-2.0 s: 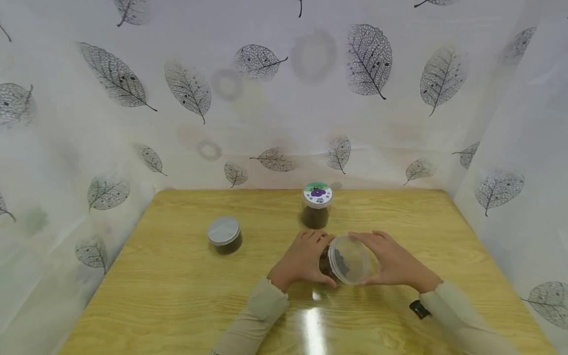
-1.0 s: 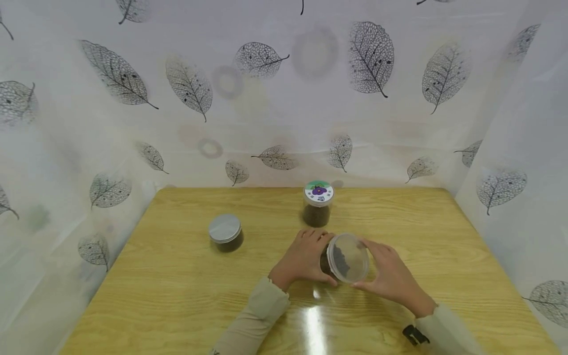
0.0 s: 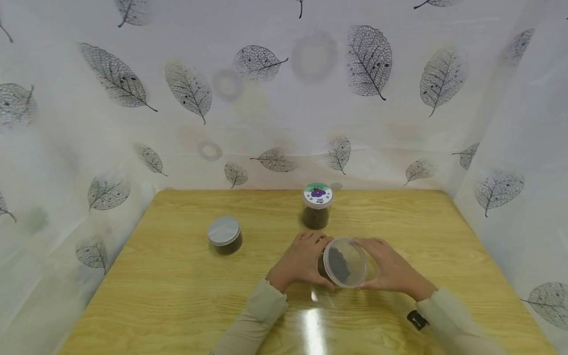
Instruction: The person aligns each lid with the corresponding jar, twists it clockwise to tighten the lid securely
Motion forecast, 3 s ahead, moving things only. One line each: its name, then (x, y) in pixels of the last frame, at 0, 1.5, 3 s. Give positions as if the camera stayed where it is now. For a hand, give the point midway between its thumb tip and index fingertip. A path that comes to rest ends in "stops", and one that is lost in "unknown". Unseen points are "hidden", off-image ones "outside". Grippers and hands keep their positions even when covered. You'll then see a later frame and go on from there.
clear plastic jar with dark contents: (335, 264) (335, 264) (384, 228)
clear plastic lid: (345, 262) (346, 263) (389, 213)
left hand: (334, 265) (335, 264) (375, 226)
right hand: (354, 265) (355, 267) (408, 219)

